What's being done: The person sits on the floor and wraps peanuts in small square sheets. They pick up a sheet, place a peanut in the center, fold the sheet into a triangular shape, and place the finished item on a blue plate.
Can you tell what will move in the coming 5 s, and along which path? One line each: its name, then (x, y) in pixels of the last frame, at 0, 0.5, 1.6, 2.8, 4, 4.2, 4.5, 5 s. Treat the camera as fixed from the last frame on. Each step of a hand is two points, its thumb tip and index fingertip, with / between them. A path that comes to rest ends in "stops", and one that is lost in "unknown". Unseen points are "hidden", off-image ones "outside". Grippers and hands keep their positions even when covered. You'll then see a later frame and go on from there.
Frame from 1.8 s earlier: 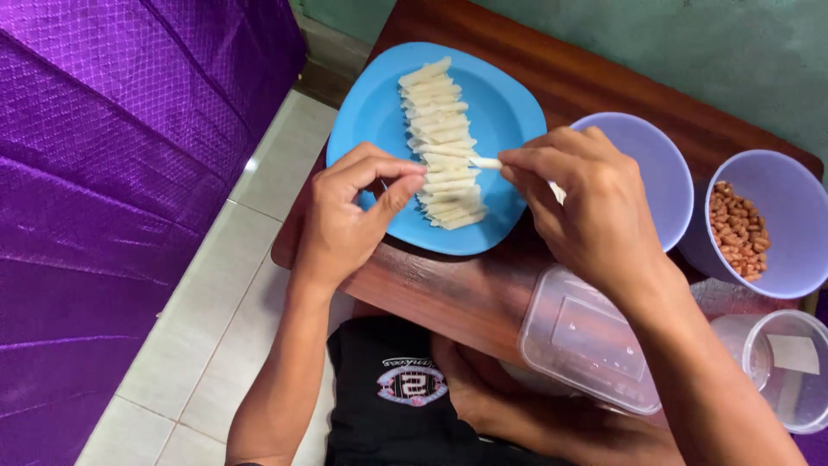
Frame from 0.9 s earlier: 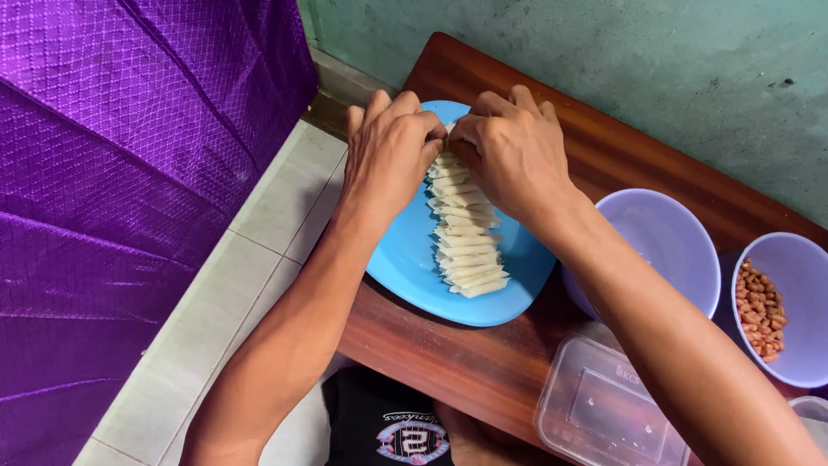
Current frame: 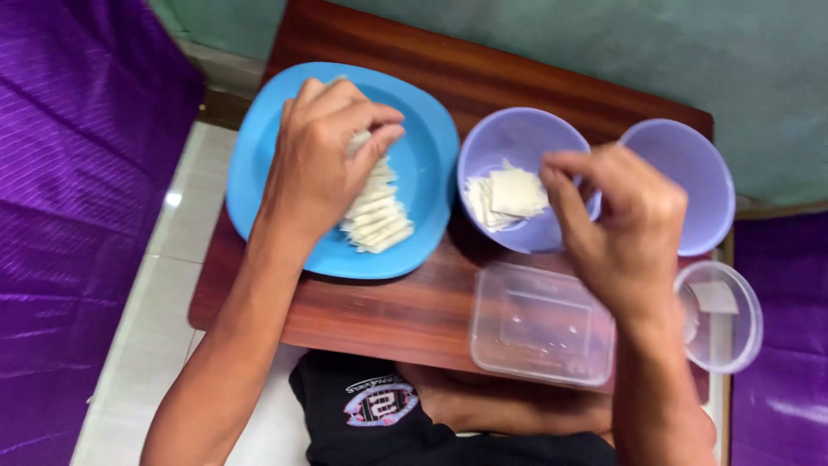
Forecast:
left hand: (397, 133)/(396, 122) (516, 196)/(512, 197) (515, 218)/(521, 198) (530, 204)/(512, 198) (528, 196)/(513, 198) (528, 205)/(516, 204) (515, 222)/(516, 206) (504, 222)/(524, 196)
right hand: (552, 174)/(550, 162) (608, 257)/(615, 232) (609, 261)/(607, 244) stops

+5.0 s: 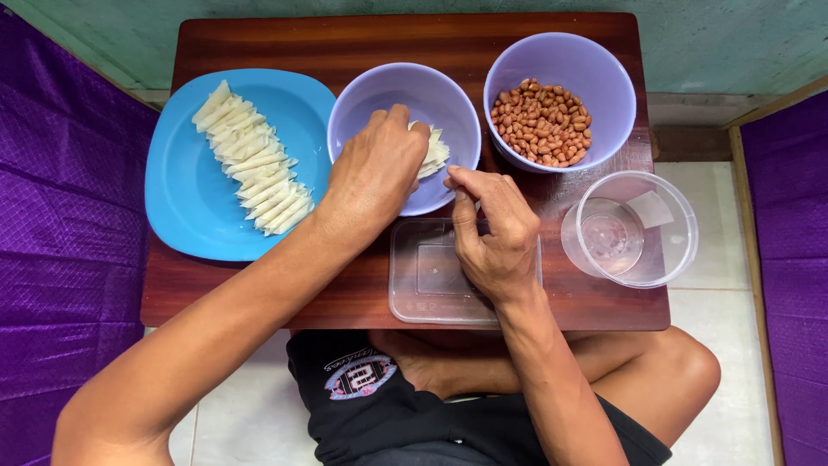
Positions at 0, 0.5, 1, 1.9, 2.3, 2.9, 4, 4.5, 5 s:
stack of white wrapper sheets: (432, 150) (419, 157) (421, 158) (428, 154) (427, 154) (420, 160) (415, 149) (407, 143) (365, 92)
left hand: (403, 177)/(409, 146) (395, 152)/(393, 145) (393, 157)/(387, 159) (405, 183)/(412, 132) (402, 183)/(415, 130) (405, 179)/(419, 136) (399, 166)/(396, 139) (385, 134)/(384, 128) (359, 91)/(353, 41)
right hand: (459, 184)/(445, 168) (463, 183)/(445, 167) (464, 184)/(446, 169) (462, 186)/(446, 168) (477, 186)/(463, 162) (469, 191)/(455, 172) (463, 192)/(443, 179) (464, 203)/(450, 177) (440, 121)/(432, 101)

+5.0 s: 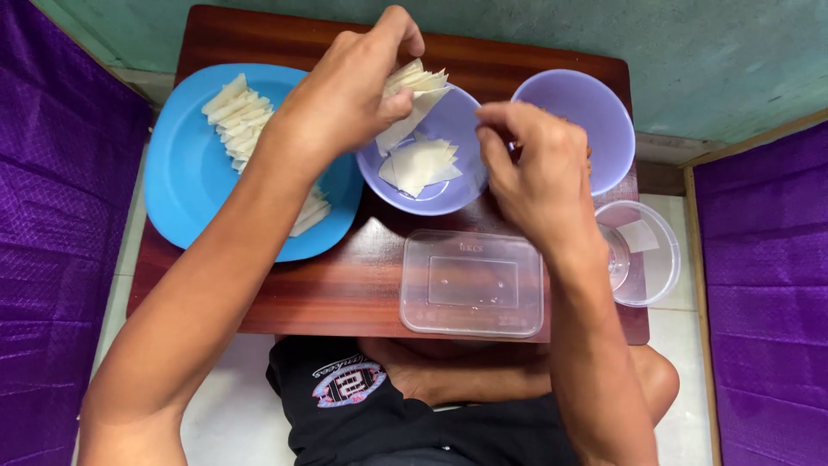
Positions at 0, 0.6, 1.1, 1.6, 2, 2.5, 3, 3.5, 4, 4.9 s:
stack of white wrapper sheets: (411, 98) (419, 113) (387, 94) (375, 85) (416, 114) (448, 162) (432, 154) stops
single triangular wrapper sheet: hidden hidden hidden (431, 167) (481, 159) (504, 190) (507, 212) (497, 258) (488, 282) (491, 272)
left hand: (403, 97)/(407, 50) (408, 107)/(412, 64) (375, 87)/(373, 47) (363, 76)/(358, 32) (401, 112)/(405, 73) (429, 155)/(431, 131) (507, 177)/(505, 156) (490, 246)/(497, 239) (468, 282)/(473, 269) (484, 282)/(486, 277)
right hand: (486, 132)/(481, 113) (453, 96)/(455, 77) (454, 154)/(455, 158) (451, 159)/(438, 144) (514, 166)/(512, 165) (536, 204)/(539, 207) (543, 227)/(536, 215) (530, 251)/(529, 234) (505, 256)/(507, 233) (513, 291)/(505, 283)

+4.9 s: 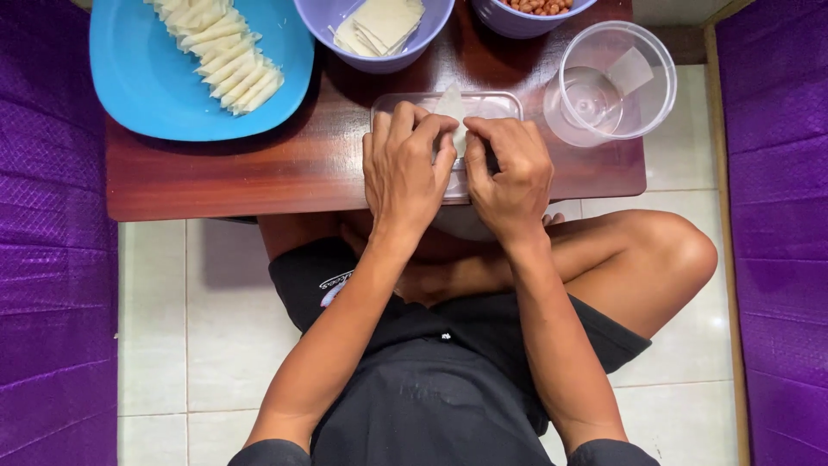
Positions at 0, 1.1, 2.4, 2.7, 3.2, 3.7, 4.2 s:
single triangular wrapper sheet: (450, 116) (463, 135) stops
left hand: (447, 136)/(450, 131) (424, 51)/(427, 32) (465, 35)/(471, 32) (462, 31)/(470, 29) (463, 30)/(471, 23) stops
right hand: (471, 128)/(463, 121) (568, 16)/(547, 3) (544, 2)/outside (519, 21)/(510, 7) outside outside/(532, 1) (527, 16)/(535, 19)

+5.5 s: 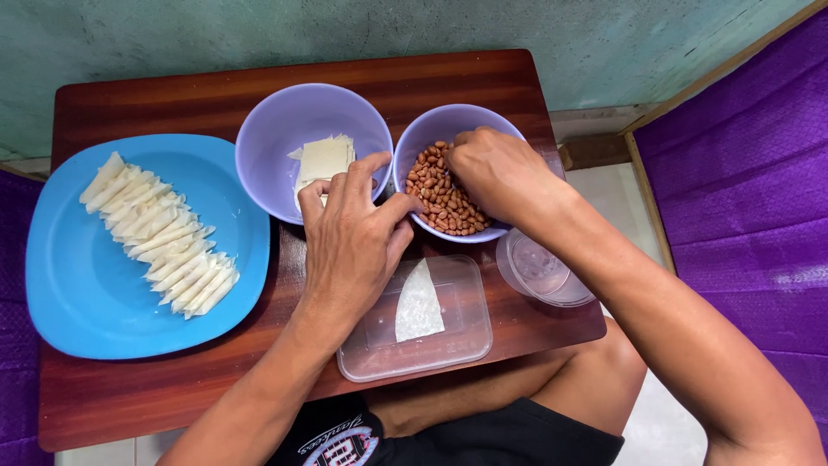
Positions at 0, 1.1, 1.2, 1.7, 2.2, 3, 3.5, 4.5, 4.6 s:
single triangular wrapper sheet: (419, 304) (419, 304) (419, 304) (419, 304) (421, 282) (419, 280) (416, 280) (421, 285) (419, 290)
left hand: (403, 216)/(410, 211) (404, 217)/(413, 214) (403, 218)/(412, 215) (403, 218)/(410, 214) (412, 334)/(412, 318) (414, 331)/(409, 330) (413, 334)/(410, 332) (415, 329)/(408, 329) (418, 332)/(412, 325)
right hand: (466, 163)/(470, 172) (458, 182)/(468, 173) (463, 181)/(470, 176) (481, 182)/(474, 177) (436, 327)/(426, 322) (424, 333)/(413, 320) (425, 328)/(411, 315) (425, 331)/(409, 312) (439, 321)/(422, 303)

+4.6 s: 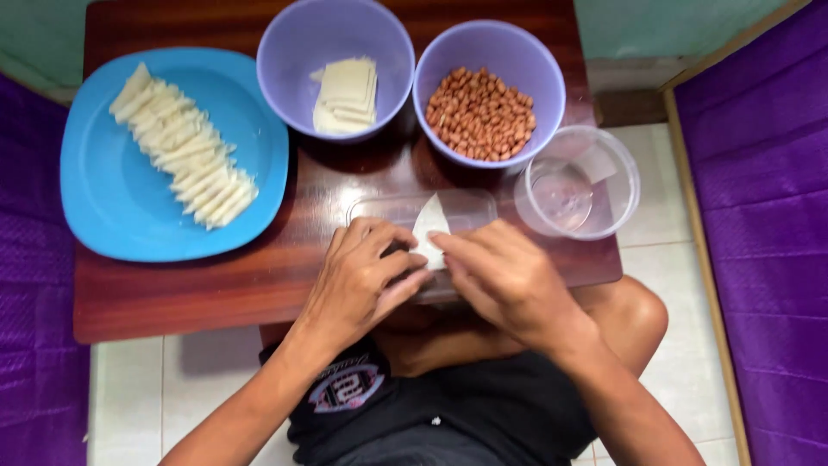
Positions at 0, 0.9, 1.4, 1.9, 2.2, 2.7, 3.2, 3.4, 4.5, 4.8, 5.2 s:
single triangular wrapper sheet: (431, 233) (432, 258) (432, 258) (432, 258) (432, 258) (425, 240) stops
left hand: (428, 272)/(422, 266) (453, 112)/(465, 108) (450, 113)/(462, 109) (452, 114)/(462, 108) (457, 119)/(468, 101) (418, 284)/(416, 273) (412, 278)/(413, 271) (414, 281)/(413, 273) (416, 278)/(417, 268) (417, 277)/(416, 268) (415, 273)/(415, 260)
right hand: (451, 259)/(435, 239) (489, 108)/(494, 116) (504, 121)/(500, 126) (486, 133)/(503, 131) (498, 163)/(490, 146) (439, 275)/(432, 264) (433, 280)/(431, 271) (431, 280)/(428, 253) (431, 272)/(428, 264) stops

